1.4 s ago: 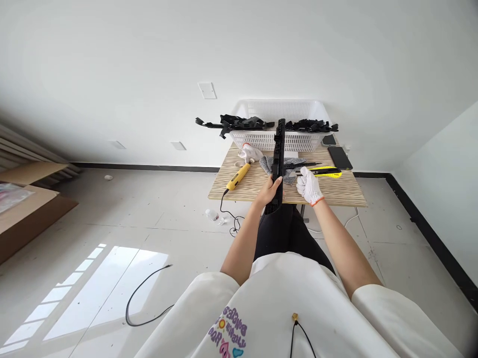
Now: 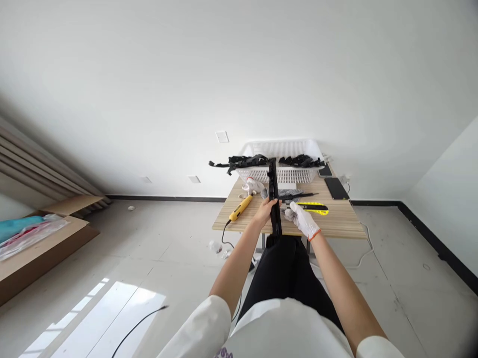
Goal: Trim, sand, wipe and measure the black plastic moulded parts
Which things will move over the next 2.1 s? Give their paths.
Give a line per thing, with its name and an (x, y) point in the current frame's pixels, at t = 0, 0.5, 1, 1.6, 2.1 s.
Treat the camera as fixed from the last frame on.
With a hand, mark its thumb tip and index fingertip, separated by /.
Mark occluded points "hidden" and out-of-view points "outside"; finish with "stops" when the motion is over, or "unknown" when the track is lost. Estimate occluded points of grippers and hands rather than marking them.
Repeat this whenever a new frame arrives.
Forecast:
yellow and black utility knife: (311, 207) (305, 201) stops

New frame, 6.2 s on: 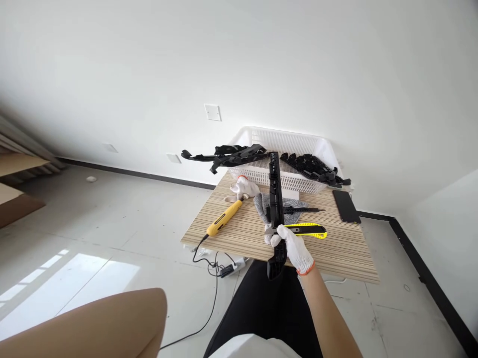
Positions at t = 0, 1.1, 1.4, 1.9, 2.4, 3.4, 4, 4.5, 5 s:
long black plastic moulded part: (276, 209) (268, 188) (268, 186) (271, 191) (268, 191) (276, 191) (287, 193) stops
yellow and black utility knife: (305, 230) (321, 231) (316, 230) (318, 232) (318, 233) (315, 234) (311, 238) stops
right hand: (278, 225)/(276, 241) (298, 220)/(292, 230) (294, 216)/(286, 222) (294, 218)/(289, 227) (293, 218)/(289, 227) (289, 222)/(285, 230) (287, 223)/(282, 217) stops

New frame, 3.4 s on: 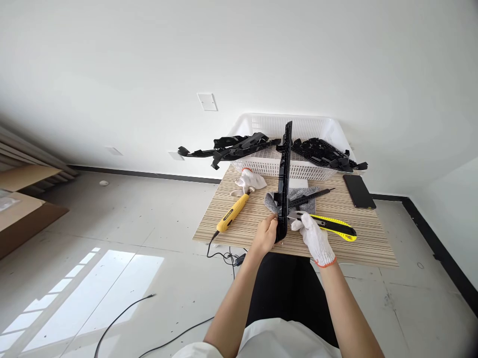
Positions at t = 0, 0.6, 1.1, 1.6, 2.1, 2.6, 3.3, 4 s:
long black plastic moulded part: (285, 182) (297, 183) (298, 184) (297, 185) (293, 188) (291, 188) (294, 195) (296, 196)
yellow and black utility knife: (330, 225) (325, 229) (326, 228) (326, 229) (325, 231) (323, 232) (323, 232) (329, 226)
left hand: (278, 217)/(280, 227) (282, 221)/(285, 218) (280, 218)/(280, 222) (278, 217)/(279, 214) (279, 217)/(278, 210) (277, 216)/(280, 212) (279, 219)/(281, 218) (284, 230)/(287, 217)
right hand: (301, 214)/(297, 222) (299, 215)/(293, 209) (299, 214)/(290, 208) (300, 214)/(291, 207) (300, 228)/(290, 221) (298, 231)/(285, 225) (294, 222)/(285, 225) (302, 213)/(293, 224)

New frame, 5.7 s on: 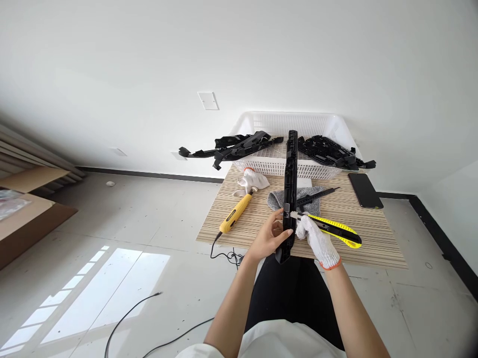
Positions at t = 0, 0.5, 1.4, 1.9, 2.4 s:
yellow and black utility knife: (332, 229) (328, 249) (322, 247) (325, 246) (334, 236)
left hand: (291, 230)/(287, 210) (288, 225)/(284, 205) (283, 227)/(287, 207) (286, 222)/(287, 210) (283, 220)/(287, 220)
right hand: (302, 215)/(305, 230) (300, 224)/(305, 230) (296, 224)/(300, 231) (297, 223)/(295, 227) (303, 220)/(298, 225)

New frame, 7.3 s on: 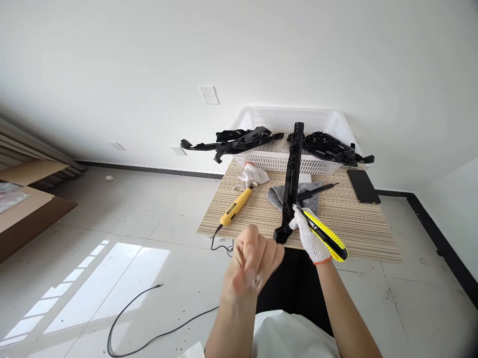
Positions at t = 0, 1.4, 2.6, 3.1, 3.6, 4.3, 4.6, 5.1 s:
long black plastic moulded part: (291, 181) (290, 181) (291, 178) (293, 169) (294, 171) (295, 180) (304, 196) (299, 196)
yellow and black utility knife: (323, 232) (321, 231) hidden (332, 240) (321, 227) (319, 232) (321, 251) (360, 238)

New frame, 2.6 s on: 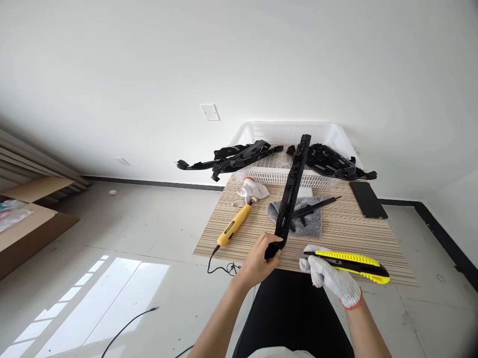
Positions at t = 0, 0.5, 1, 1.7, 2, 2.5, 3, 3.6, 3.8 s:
long black plastic moulded part: (291, 194) (293, 184) (294, 187) (295, 198) (305, 217) (299, 216) (286, 191) (292, 193) (293, 192)
yellow and black utility knife: hidden (338, 264) (325, 249) (323, 254) (326, 277) (369, 261) (335, 246) (332, 242) (330, 239)
left hand: (278, 253)/(282, 242) (295, 256)/(298, 245) (289, 247)/(287, 252) (293, 249)/(289, 250) (304, 267)/(296, 261) (299, 268)/(293, 239) (288, 249)/(282, 234) (296, 257)/(289, 236) (298, 259)/(292, 235)

